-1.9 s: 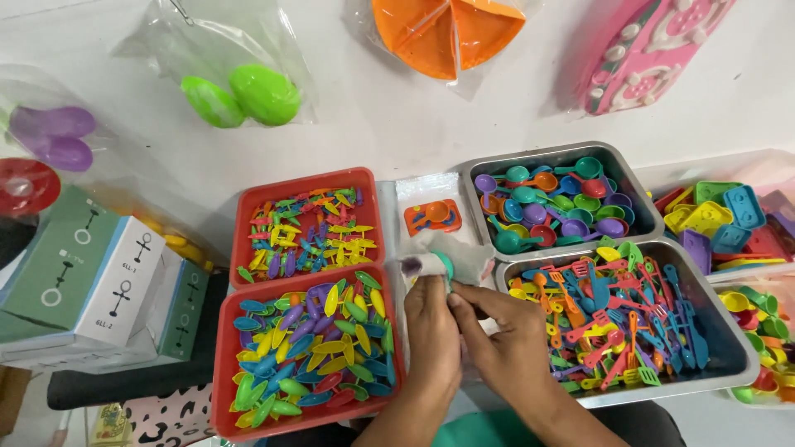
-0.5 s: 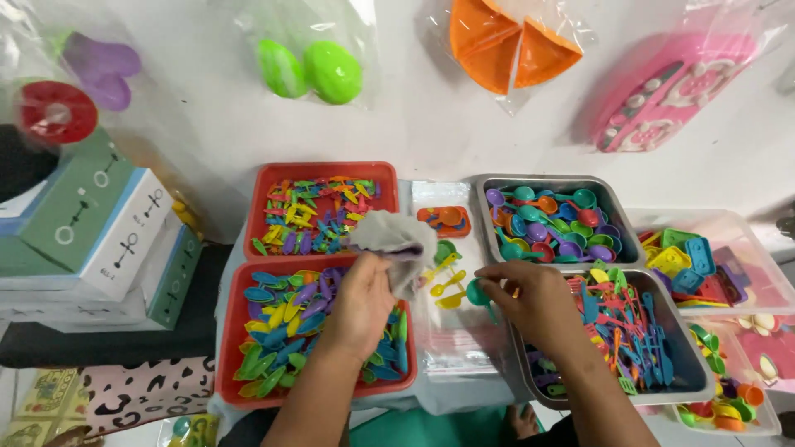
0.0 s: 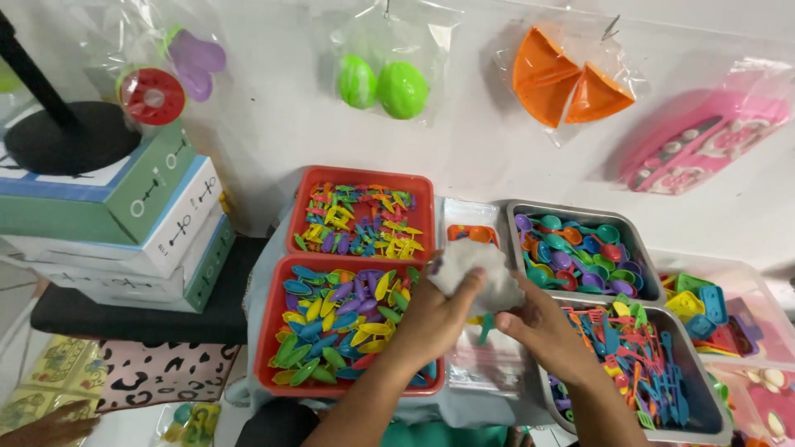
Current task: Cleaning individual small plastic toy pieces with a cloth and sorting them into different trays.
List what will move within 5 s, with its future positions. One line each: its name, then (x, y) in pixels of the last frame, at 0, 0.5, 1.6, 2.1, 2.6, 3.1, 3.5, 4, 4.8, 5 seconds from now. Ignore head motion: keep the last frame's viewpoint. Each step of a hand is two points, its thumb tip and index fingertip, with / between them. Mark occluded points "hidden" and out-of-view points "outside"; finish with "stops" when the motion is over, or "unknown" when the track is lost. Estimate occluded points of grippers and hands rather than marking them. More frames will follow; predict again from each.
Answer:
grey cloth with purple edge: (477, 273) (526, 311) (609, 286) (603, 292) (561, 287) (524, 321) (525, 316) (517, 305) (525, 316) (522, 307)
small yellow toy piece: hidden hidden hidden hidden (518, 284) (496, 311) hidden hidden hidden hidden
left hand: (476, 273)/(482, 263) (518, 334)/(515, 271) (388, 233)/(385, 234) (393, 238)/(388, 229) (512, 297)/(516, 280) (514, 320)/(516, 299) (508, 330)/(510, 308) (500, 321)/(506, 281) (521, 335)/(521, 309) (521, 330)/(516, 294)
right hand: (501, 321)/(497, 278) (535, 319)/(523, 302) (618, 300)/(620, 280) (614, 302)/(614, 283) (575, 305)/(564, 285) (536, 335)/(532, 297) (536, 324)/(526, 308) (526, 318)/(518, 306) (538, 312)/(532, 320) (535, 316)/(523, 299)

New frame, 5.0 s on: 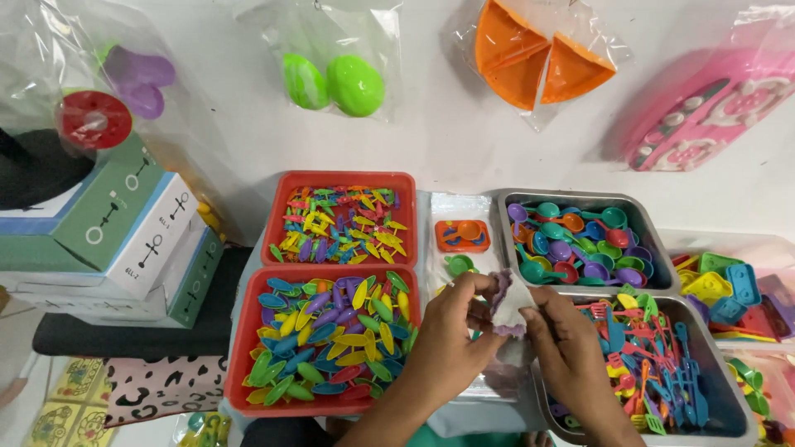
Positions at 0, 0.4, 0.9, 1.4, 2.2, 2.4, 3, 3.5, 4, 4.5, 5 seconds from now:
grey cloth with purple edge: (511, 307) (510, 313) (522, 318) (521, 325) (527, 302) (555, 300) (528, 303) (531, 316) (579, 301) (610, 289) (624, 283)
small yellow toy piece: hidden hidden (516, 327) (509, 321) (507, 288) (531, 296) hidden hidden (534, 302) (484, 298) (484, 298)
left hand: (508, 333)/(501, 295) (501, 334)/(499, 296) (509, 328)/(503, 313) (505, 330)/(511, 304) (511, 313)/(495, 276) (527, 326)/(524, 284) (515, 325)/(515, 293) (526, 343)/(530, 309) (540, 321)/(536, 291) (485, 283)/(491, 254) (335, 308)/(343, 290)
right hand: (526, 316)/(513, 297) (523, 313)/(515, 299) (536, 296)/(516, 294) (535, 315)/(516, 325) (528, 334)/(521, 294) (549, 316)/(553, 276) (540, 313)/(526, 299) (551, 334)/(547, 327) (608, 296)/(575, 293) (630, 283)/(609, 281) (643, 287)/(629, 264)

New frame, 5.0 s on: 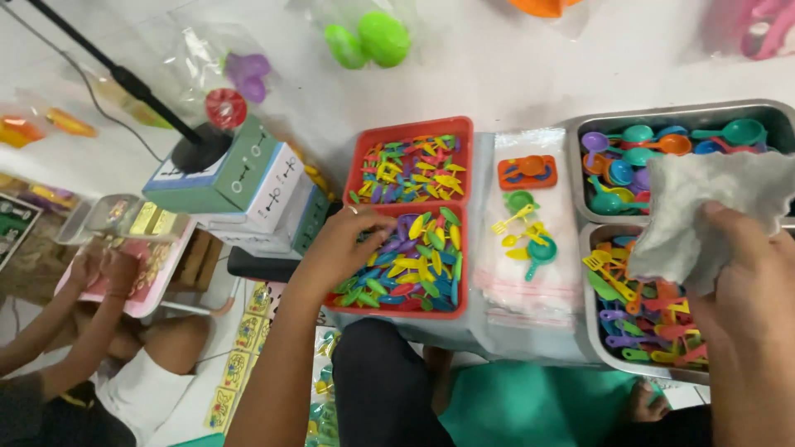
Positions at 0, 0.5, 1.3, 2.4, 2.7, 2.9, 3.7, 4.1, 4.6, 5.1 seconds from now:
grey cloth with purple edge: (702, 211) (636, 218) (646, 214) (570, 238) (575, 255) (568, 256) (544, 266) stops
purple oval toy piece: hidden hidden (392, 215) (544, 222) (545, 227) (543, 228) (531, 231) (526, 232) hidden hidden
left hand: (384, 238)/(392, 225) (386, 241)/(385, 225) (396, 228)/(395, 222) (554, 242)/(550, 221) (517, 244)/(529, 212) (508, 249)/(520, 216) (511, 251)/(524, 221) (514, 253)/(523, 219) (511, 253)/(524, 219) (515, 255)/(521, 203)
right hand: (721, 213)/(715, 189) (651, 215)/(643, 204) (680, 214)/(676, 206) (573, 253)/(569, 218) (579, 246)/(577, 236) (588, 245)/(567, 237) (567, 250)/(563, 262) (555, 256)/(554, 243) (550, 261)/(553, 245) (563, 257)/(558, 255)

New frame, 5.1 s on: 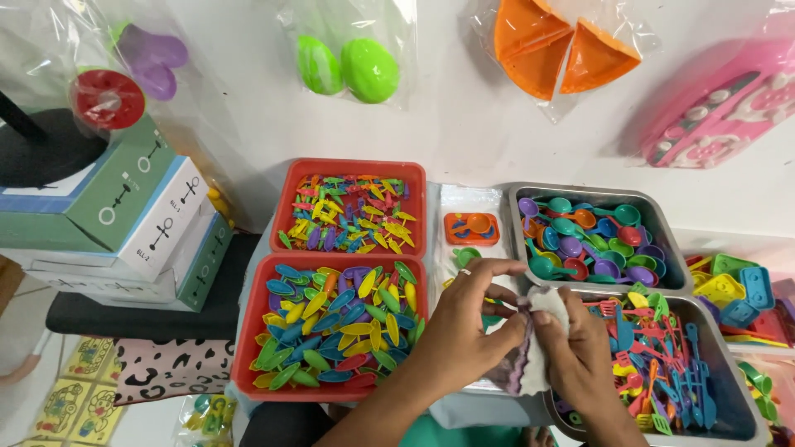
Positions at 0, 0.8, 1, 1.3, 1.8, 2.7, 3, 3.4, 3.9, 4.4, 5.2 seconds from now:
grey cloth with purple edge: (537, 335) (541, 335) (547, 328) (539, 321) (555, 316) (562, 315) (558, 320) (555, 319) (550, 311) (553, 318) (611, 317)
purple oval toy piece: hidden hidden hidden (531, 310) (516, 276) (553, 311) hidden hidden hidden (517, 296) (493, 309)
left hand: (521, 326)/(526, 269) (524, 328)/(534, 291) (527, 324)/(533, 288) (515, 316)/(518, 277) (503, 288)/(496, 268) (500, 288)/(496, 267) (500, 292)/(497, 271) (493, 287)/(491, 266) (525, 316)/(540, 290) (536, 320)/(539, 288) (543, 304)/(533, 266)
right hand: (539, 318)/(530, 314) (550, 309)/(536, 299) (586, 293)/(558, 317) (579, 288)/(539, 275) (557, 342)/(579, 312) (556, 322)/(560, 304) (562, 319)/(541, 321) (555, 318)/(544, 341) (542, 316)/(542, 311) (541, 328)/(539, 310) (653, 290)/(606, 280)

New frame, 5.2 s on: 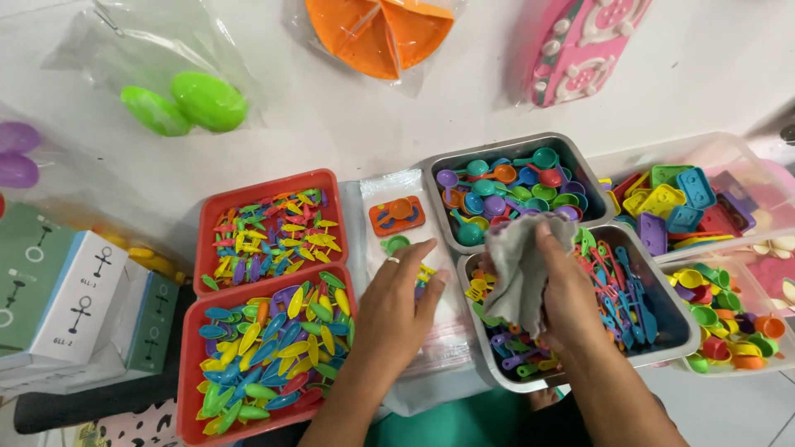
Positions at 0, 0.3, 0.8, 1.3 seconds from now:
grey cloth with purple edge: (524, 268) (489, 297) (510, 268) (435, 158)
left hand: (444, 277)/(431, 243) (468, 298)/(466, 293) (439, 322)/(430, 294) (451, 363)/(449, 336)
right hand: (549, 232)/(515, 233) (497, 265)/(475, 257) (539, 237)/(531, 233) (453, 146)/(492, 120)

